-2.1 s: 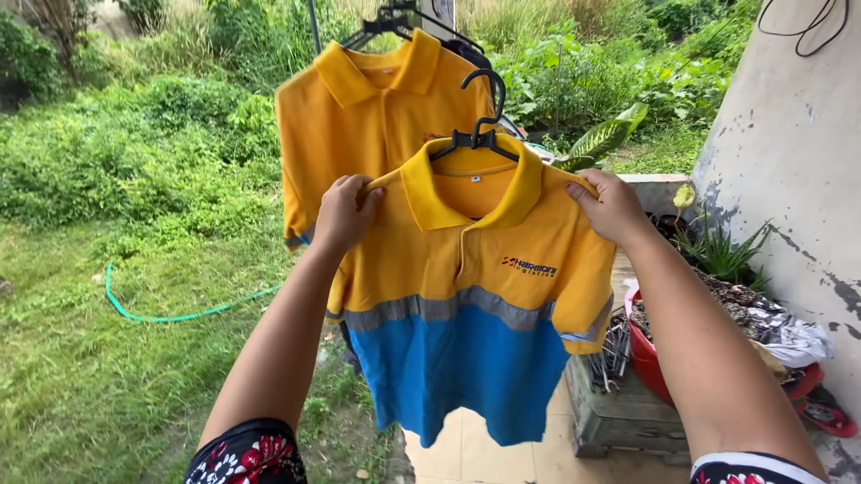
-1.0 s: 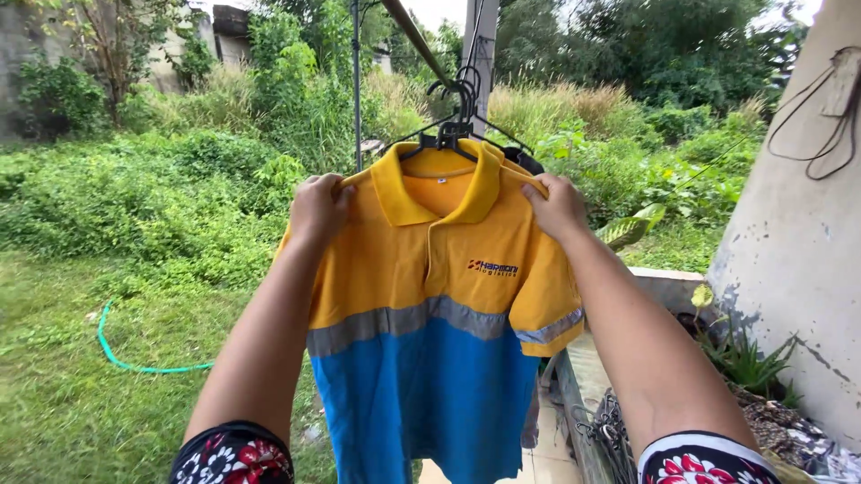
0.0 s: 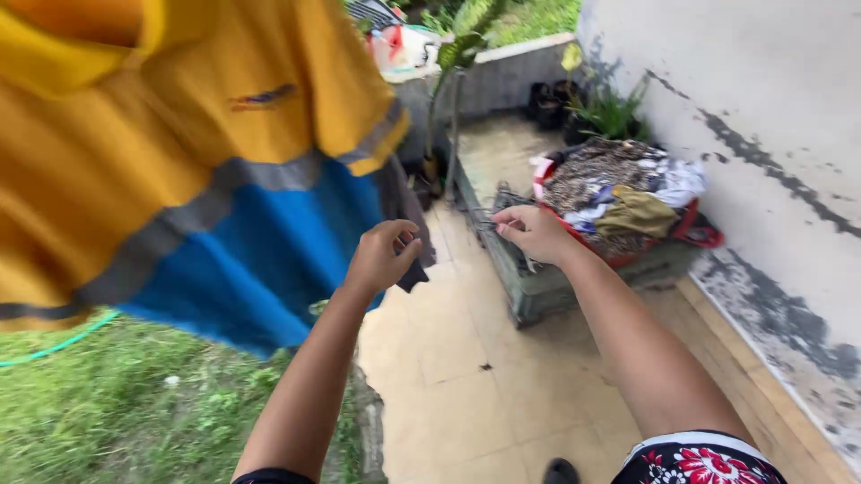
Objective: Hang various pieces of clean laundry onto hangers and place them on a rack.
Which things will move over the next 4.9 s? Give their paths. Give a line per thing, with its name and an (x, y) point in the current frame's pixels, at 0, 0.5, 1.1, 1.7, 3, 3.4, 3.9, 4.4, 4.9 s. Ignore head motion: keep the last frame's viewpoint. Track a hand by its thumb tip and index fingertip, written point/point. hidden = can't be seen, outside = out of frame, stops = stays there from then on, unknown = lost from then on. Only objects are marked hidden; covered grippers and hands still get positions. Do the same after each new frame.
black plastic hanger: hidden hidden hidden hidden hidden (500, 203) (498, 200) (495, 156) (574, 145)
left hand: (418, 244)/(414, 229) (583, 238)/(578, 238) (570, 162)/(568, 164) (573, 139)/(570, 143) (506, 206)/(500, 207) (500, 200)/(487, 193) (493, 195)/(494, 199) (475, 153)/(476, 155) (557, 124)/(556, 124)
right hand: (499, 228)/(493, 220) (654, 224)/(645, 224) (640, 153)/(634, 155) (636, 125)/(629, 129) (520, 177)/(517, 178) (510, 171)/(508, 172) (515, 167)/(513, 168) (531, 148)/(528, 145) (605, 146)/(606, 148)

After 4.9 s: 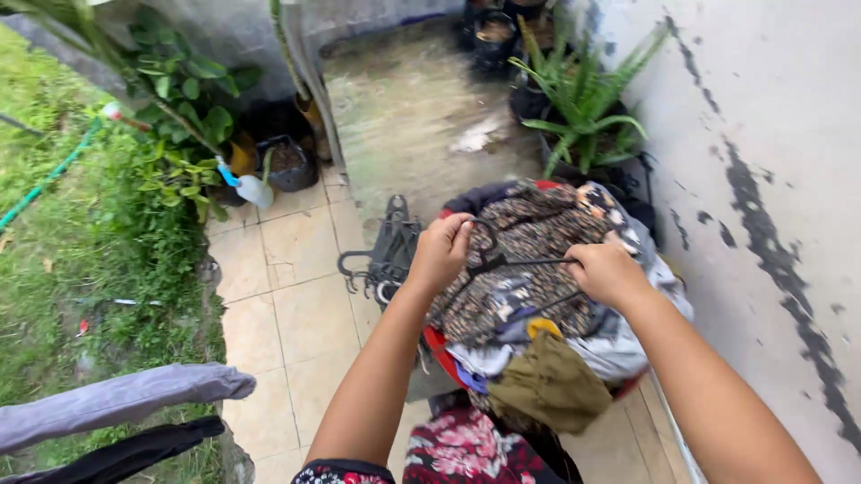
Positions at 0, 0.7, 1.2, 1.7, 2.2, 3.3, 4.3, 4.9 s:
light grey T-shirt: (632, 336) (641, 341) (592, 295) (645, 198) (558, 239) (544, 291) (555, 306) (556, 302)
black plastic hanger: (500, 266) (655, 275) (692, 242) (711, 188) (744, 99) (608, 195) (627, 186) (627, 195)
left hand: (469, 225)/(469, 217) (634, 385)/(628, 343) (569, 279)/(567, 282) (677, 190)/(682, 153) (414, 220)/(404, 208) (547, 288)/(527, 262) (602, 291)/(596, 281) (520, 306)/(531, 299)
right hand: (567, 267)/(569, 263) (716, 322)/(722, 344) (714, 308)/(710, 322) (623, 298)/(650, 247) (689, 210)/(716, 215) (641, 290)/(658, 291) (623, 311)/(634, 284) (651, 294)/(687, 293)

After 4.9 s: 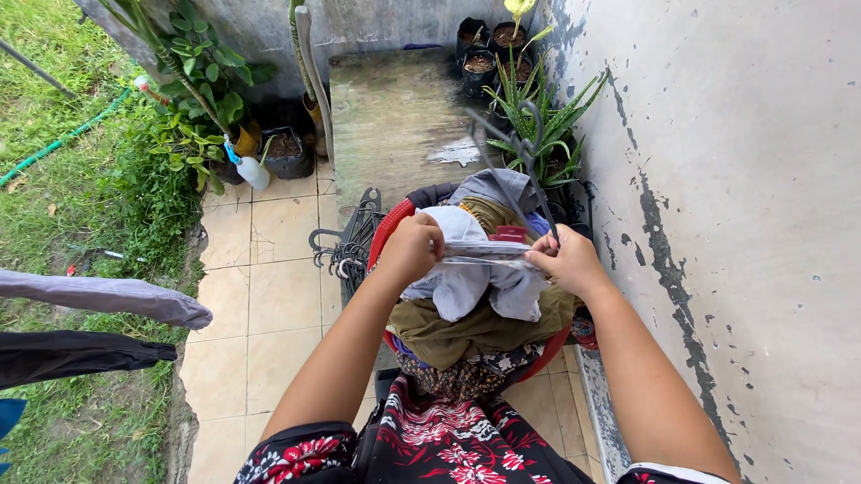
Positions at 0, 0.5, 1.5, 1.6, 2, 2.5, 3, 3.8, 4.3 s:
light grey T-shirt: (471, 269) (460, 271) (453, 269) (453, 272) (464, 264) (439, 262) (432, 262) (438, 260) (444, 251)
black plastic hanger: (514, 168) (502, 235) (480, 232) (477, 237) (467, 203) (461, 131) (478, 120) (460, 186) (443, 194)
left hand: (431, 256)/(439, 251) (392, 243)/(397, 210) (394, 241)/(408, 205) (417, 247)/(433, 211) (425, 214)/(413, 220) (428, 174)/(428, 197) (442, 173)/(446, 195) (408, 211)/(408, 228) (391, 216)/(394, 222)
right hand: (530, 252)/(553, 251) (564, 297)/(604, 293) (545, 257)/(573, 258) (536, 260)/(562, 260) (528, 227)/(547, 215) (443, 312)/(436, 277) (434, 299)/(437, 265) (548, 235)/(549, 217) (578, 210)/(583, 200)

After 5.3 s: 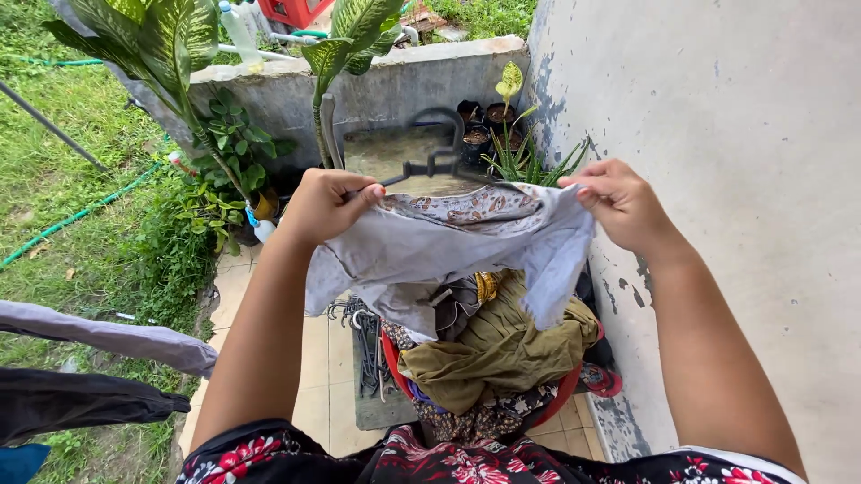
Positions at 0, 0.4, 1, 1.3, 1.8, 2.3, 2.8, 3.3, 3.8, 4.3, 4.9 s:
light grey T-shirt: (451, 249) (449, 265) (429, 267) (401, 254) (385, 292) outside outside outside hidden hidden hidden
black plastic hanger: (444, 172) (456, 181) (451, 159) (429, 148) (423, 168) (374, 366) outside outside outside hidden hidden
left hand: (381, 190)/(375, 187) (400, 194)/(398, 193) (349, 206)/(338, 209) (315, 183)/(320, 194) (311, 209)/(309, 205) (217, 416)/(218, 393) outside outside outside unknown
right hand: (576, 195)/(565, 183) (547, 205)/(545, 203) (551, 195)/(548, 191) (529, 203)/(531, 200) (537, 231)/(545, 231) (545, 448)/(561, 434) outside outside outside outside unknown

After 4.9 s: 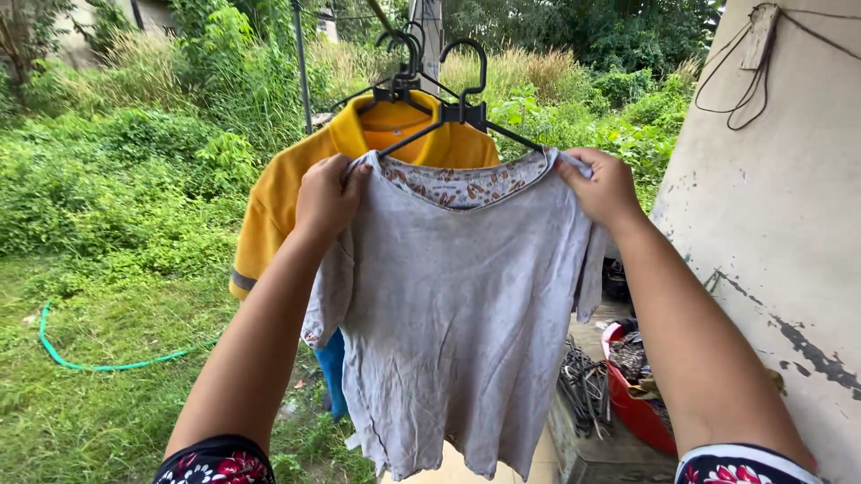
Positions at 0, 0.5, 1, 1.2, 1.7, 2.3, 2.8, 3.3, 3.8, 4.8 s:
light grey T-shirt: (455, 302) (387, 251) (381, 247) (393, 216) (393, 216) (393, 216) hidden hidden hidden hidden
black plastic hanger: (461, 121) (399, 68) (406, 86) (406, 86) (406, 86) hidden hidden hidden hidden hidden
left hand: (368, 165)/(349, 178) (302, 117)/(285, 129) (322, 155)/(301, 119) (373, 228)/(362, 188) (466, 355)/(465, 342) (643, 382)/(638, 377) (646, 318)/(642, 318) (648, 287)/(645, 288) (620, 296)/(618, 298) (565, 334)/(558, 331)
right hand: (555, 163)/(557, 158) (495, 111)/(499, 102) (479, 149)/(496, 110) (457, 212)/(471, 172) (540, 369)/(542, 351) (749, 403)/(742, 395) (739, 337)/(734, 334) (722, 300)/(717, 299) (676, 293)/(671, 293) (582, 303)/(579, 303)

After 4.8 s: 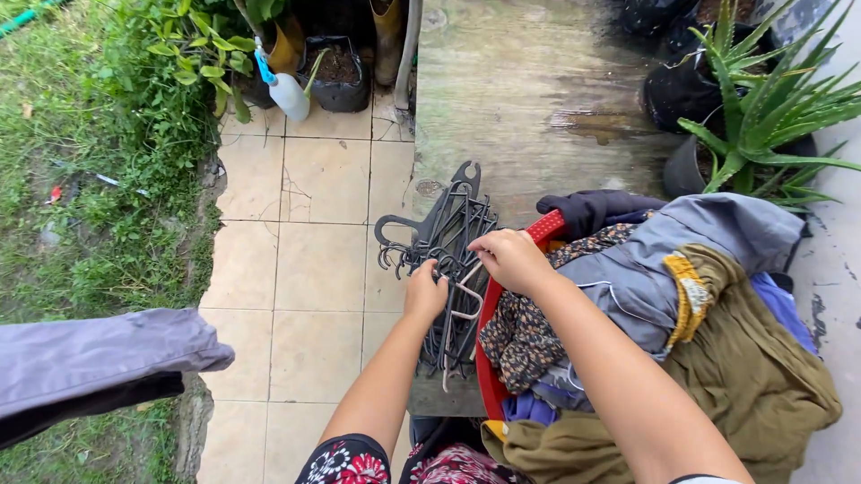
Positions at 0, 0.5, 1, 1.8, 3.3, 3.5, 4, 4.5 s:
olive shorts with yellow waistband: (733, 376) (733, 376) (733, 376) (733, 376) outside outside (728, 452) (689, 464)
black plastic hanger: (455, 276) (463, 275) (444, 269) (603, 292) outside outside outside outside
left hand: (444, 277)/(434, 261) (461, 272)/(454, 269) (423, 259)/(427, 265) (550, 302)/(542, 272) outside outside (589, 416)/(595, 395) (602, 429)/(598, 377)
right hand: (480, 254)/(473, 250) (468, 245)/(461, 239) (469, 245)/(460, 235) (714, 329)/(722, 341) outside outside outside outside

